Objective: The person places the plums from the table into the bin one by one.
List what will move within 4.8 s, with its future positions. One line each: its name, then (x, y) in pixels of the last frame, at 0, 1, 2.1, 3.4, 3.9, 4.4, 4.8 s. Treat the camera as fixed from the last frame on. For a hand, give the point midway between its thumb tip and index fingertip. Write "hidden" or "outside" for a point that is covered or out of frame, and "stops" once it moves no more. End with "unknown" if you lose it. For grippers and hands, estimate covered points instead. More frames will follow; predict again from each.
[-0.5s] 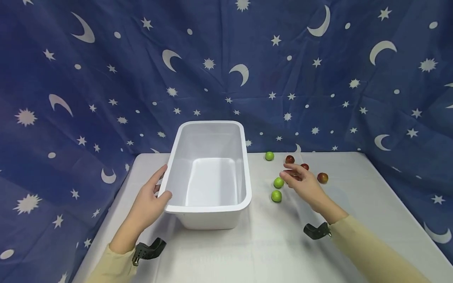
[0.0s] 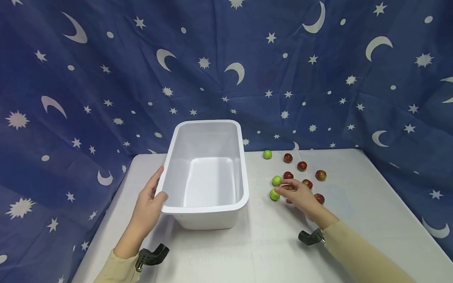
green plum: (275, 195) (274, 194) (275, 173) (224, 141) (214, 142) (206, 155) (205, 193)
right hand: (277, 185) (274, 191) (274, 172) (223, 141) (212, 144) (206, 157) (207, 156)

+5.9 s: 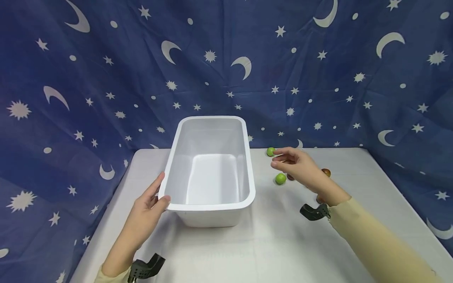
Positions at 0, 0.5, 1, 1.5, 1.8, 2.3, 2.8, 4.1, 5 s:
red-yellow plum: (321, 199) (321, 199) (321, 199) (322, 198) (322, 198) (322, 198) (320, 181) (251, 134) (208, 141)
right hand: (272, 159) (303, 177) (318, 186) (318, 193) (319, 195) (319, 196) (315, 179) (248, 135) (205, 142)

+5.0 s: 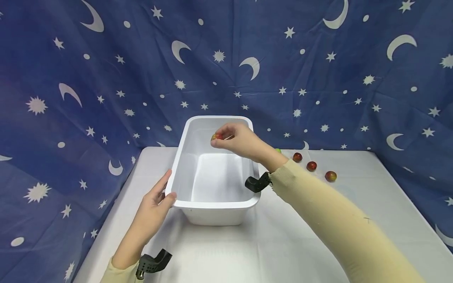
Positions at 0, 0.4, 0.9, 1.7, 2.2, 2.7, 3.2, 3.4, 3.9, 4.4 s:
red-yellow plum: (217, 139) (211, 149) (211, 151) (205, 177) (199, 196) stops
right hand: (212, 141) (208, 152) (208, 154) (221, 144) (270, 139) (299, 160) (313, 174) (314, 177) (313, 182) (313, 183)

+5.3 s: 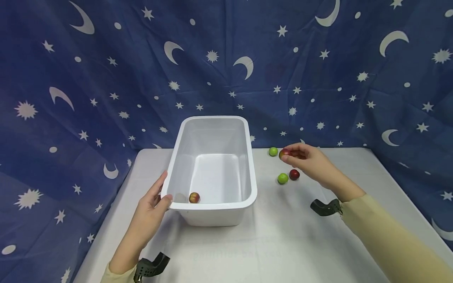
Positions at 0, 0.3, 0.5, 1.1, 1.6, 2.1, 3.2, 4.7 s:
red-yellow plum: (285, 154) (265, 144) (251, 140) (223, 131) (209, 142) (209, 148) (205, 152) hidden
right hand: (282, 155) (263, 145) (249, 140) (220, 133) (206, 145) (206, 150) (202, 154) (248, 137)

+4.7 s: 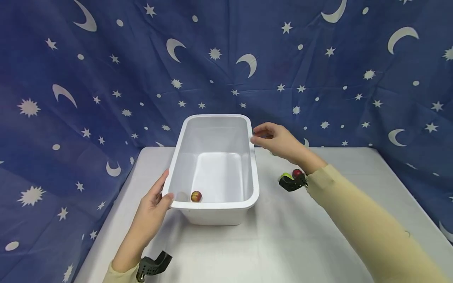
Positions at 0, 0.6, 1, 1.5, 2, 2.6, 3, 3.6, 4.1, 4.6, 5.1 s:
dark red plum: (297, 173) (297, 173) (297, 173) (297, 173) (296, 174) (297, 173) (297, 174) (297, 173) (298, 168) (289, 147) (266, 138)
right hand: (251, 136) (282, 154) (295, 160) (298, 168) (297, 172) (297, 173) (298, 172) (299, 172) (298, 166) (288, 146) (263, 138)

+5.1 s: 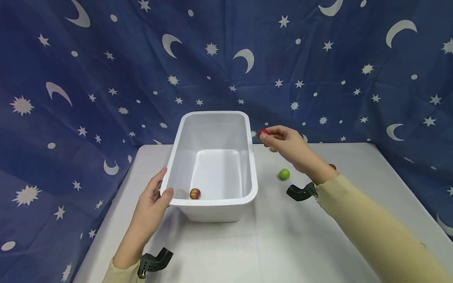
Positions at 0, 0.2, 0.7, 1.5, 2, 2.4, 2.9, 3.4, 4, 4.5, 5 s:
dark red plum: (263, 134) (255, 133) (239, 124) (213, 135) (210, 148) (209, 148) (209, 149) (212, 182) stops
right hand: (261, 135) (255, 134) (237, 126) (212, 137) (209, 149) (208, 151) (208, 151) (213, 142) (245, 129) (273, 139) (284, 157)

